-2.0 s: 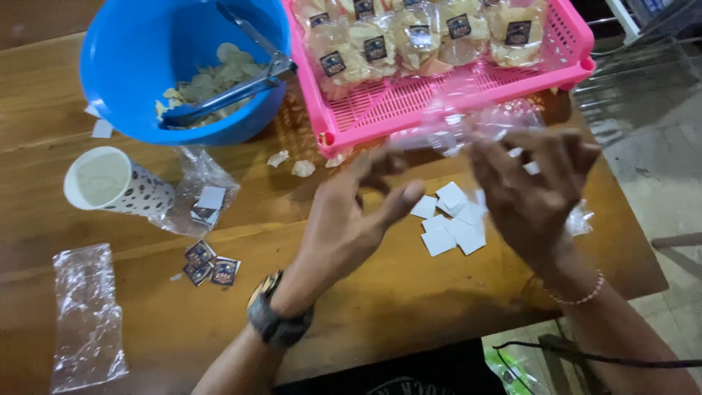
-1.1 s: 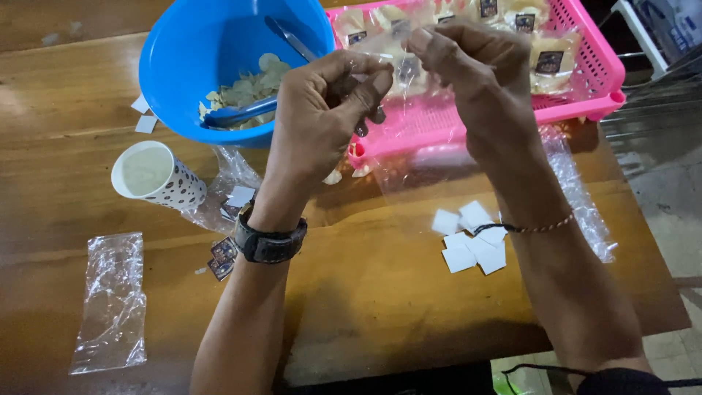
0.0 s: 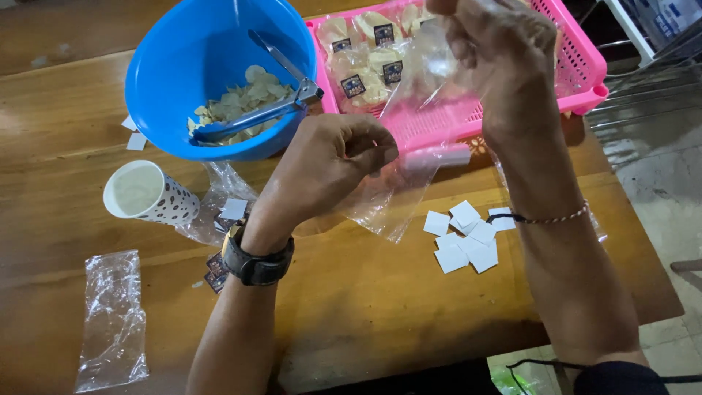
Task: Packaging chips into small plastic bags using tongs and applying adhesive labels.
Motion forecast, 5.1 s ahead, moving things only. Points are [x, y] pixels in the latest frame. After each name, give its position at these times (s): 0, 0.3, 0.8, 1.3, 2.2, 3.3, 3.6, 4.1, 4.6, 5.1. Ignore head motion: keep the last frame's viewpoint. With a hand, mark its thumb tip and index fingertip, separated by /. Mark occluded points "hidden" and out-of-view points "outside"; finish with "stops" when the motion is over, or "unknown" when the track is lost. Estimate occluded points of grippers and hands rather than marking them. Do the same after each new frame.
clear plastic bag: [404, 143] [404, 140] [431, 66] [407, 146] [388, 151] [338, 174] [383, 194] [397, 247] [338, 239] [298, 248]
left hand: [388, 151]/[398, 156] [400, 148]/[394, 155] [356, 100]/[356, 100] [368, 140]/[348, 150] [364, 103]/[334, 124] [341, 111]/[340, 71] [335, 147]/[365, 114] [314, 116]/[327, 136] [320, 105]/[337, 123] [330, 106]/[339, 122]
right hand: [460, 9]/[436, 13] [445, 7]/[437, 35] outside/[547, 18] [403, 87]/[400, 29] [382, 71]/[380, 74] [379, 136]/[378, 130] [399, 124]/[392, 111] [407, 129]/[393, 129] [394, 156]/[400, 162] [371, 179]/[370, 195]

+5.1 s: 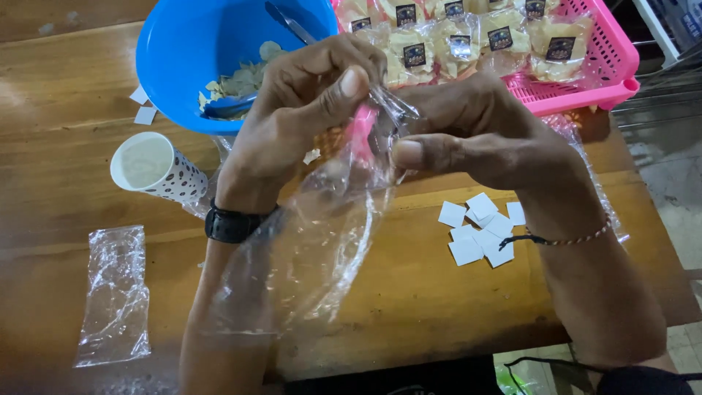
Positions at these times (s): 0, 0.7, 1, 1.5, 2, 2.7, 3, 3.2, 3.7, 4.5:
clear plastic bag: [318, 230] [388, 182] [386, 187] [390, 183] [386, 146] [393, 173] [394, 168] [390, 174] [393, 175] [386, 241]
left hand: [362, 80]/[368, 99] [366, 205]/[361, 216] [363, 202]/[357, 212] [356, 214]/[348, 222] [345, 188]/[341, 212] [334, 185]/[349, 185] [346, 189]/[345, 205] [343, 181]/[353, 186] [333, 180]/[348, 181] [361, 257]/[433, 204]
right hand: [401, 160]/[395, 179] [413, 163]/[397, 168] [421, 142]/[403, 148] [421, 128]/[406, 121] [434, 90]/[423, 79] [430, 104]/[418, 92] [431, 114]/[425, 117] [441, 112]/[430, 127] [436, 121]/[440, 165] [403, 234]/[399, 224]

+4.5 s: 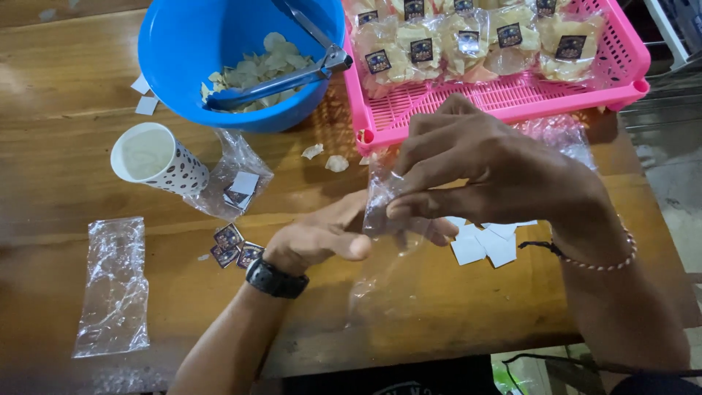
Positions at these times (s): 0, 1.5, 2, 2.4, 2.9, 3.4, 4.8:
clear plastic bag: [389, 236] [362, 164] [359, 159] [368, 153] [393, 138] [380, 140] [394, 153]
metal tongs: [307, 66] [280, 52] [294, 14] outside [317, 30] [317, 15] [292, 4]
left hand: [365, 252]/[439, 199] [355, 204]/[367, 192] [352, 196]/[366, 180] [355, 176]/[397, 130] [381, 177]/[410, 138] [368, 181]/[392, 151] [381, 190]/[412, 143]
right hand: [407, 229]/[403, 219] [283, 104]/[314, 19] [300, 67]/[315, 5] outside [365, 31]/[337, 17] [351, 37]/outside [311, 23]/[350, 12]

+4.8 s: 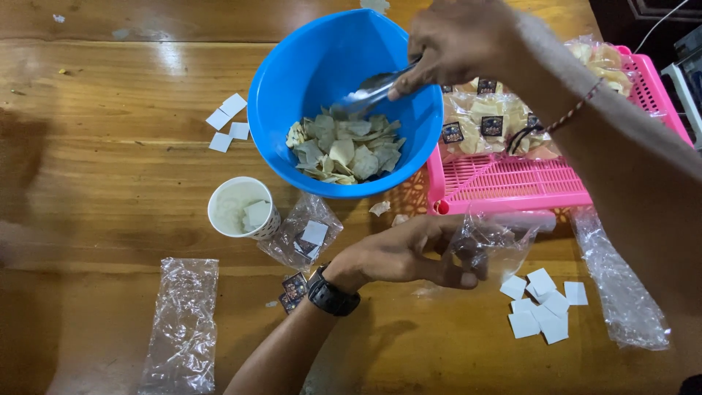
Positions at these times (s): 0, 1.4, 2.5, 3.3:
metal tongs: [389, 83] [405, 109] [411, 96] [413, 116]
left hand: [475, 284]/[506, 243] [474, 293]/[513, 249] [478, 287]/[502, 256] [476, 280]/[476, 268]
right hand: [396, 95]/[434, 90] [399, 101]/[471, 109] [435, 112]/[452, 45] [426, 125]/[440, 91]

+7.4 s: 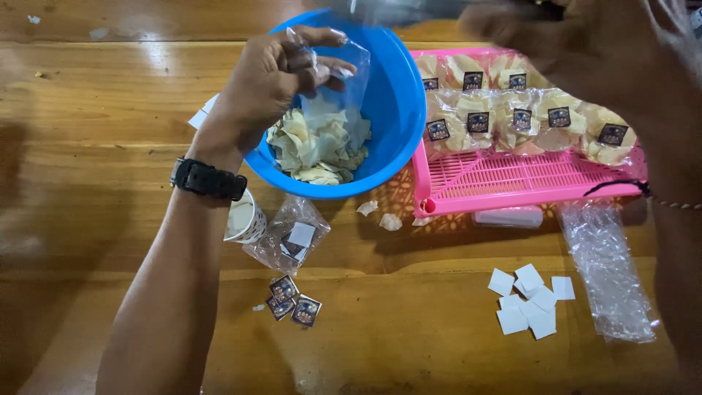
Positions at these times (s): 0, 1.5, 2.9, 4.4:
clear plastic bag: [335, 82] [445, 161] hidden [415, 210]
metal tongs: [450, 9] [556, 87] [384, 250] [411, 80]
left hand: [330, 70]/[343, 46] [437, 208]/[420, 140] [364, 271]/[374, 281] [419, 251]/[423, 222]
right hand: [464, 23]/[506, 16] [531, 115]/[532, 114] [453, 231]/[459, 224] [463, 128]/[480, 132]

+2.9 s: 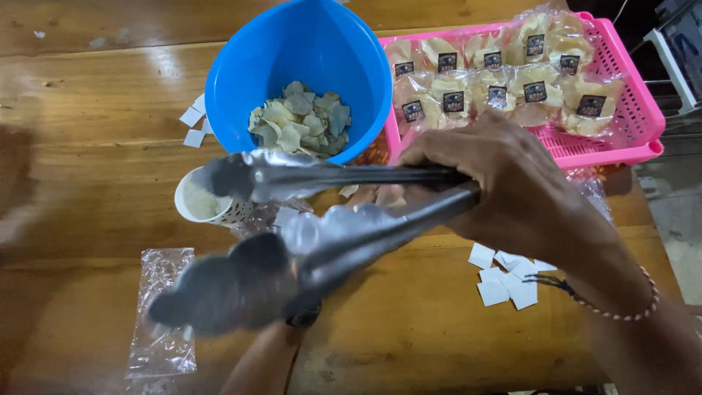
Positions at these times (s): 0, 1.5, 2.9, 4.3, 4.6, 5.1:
clear plastic bag: hidden [384, 184] [378, 180] [377, 180] [377, 179] [364, 179]
metal tongs: [340, 214] [365, 56] [361, 96] [350, 113] [351, 115] [395, 70]
left hand: [343, 248]/[353, 257] [387, 222]/[394, 196] [375, 213]/[376, 182] [376, 217]/[383, 187] [375, 215]/[381, 191] [370, 210]/[379, 191]
right hand: [404, 193]/[410, 186] [411, 95]/[439, 103] [379, 107]/[396, 76] [365, 118]/[375, 88] [364, 117]/[377, 93] [436, 84]/[431, 58]

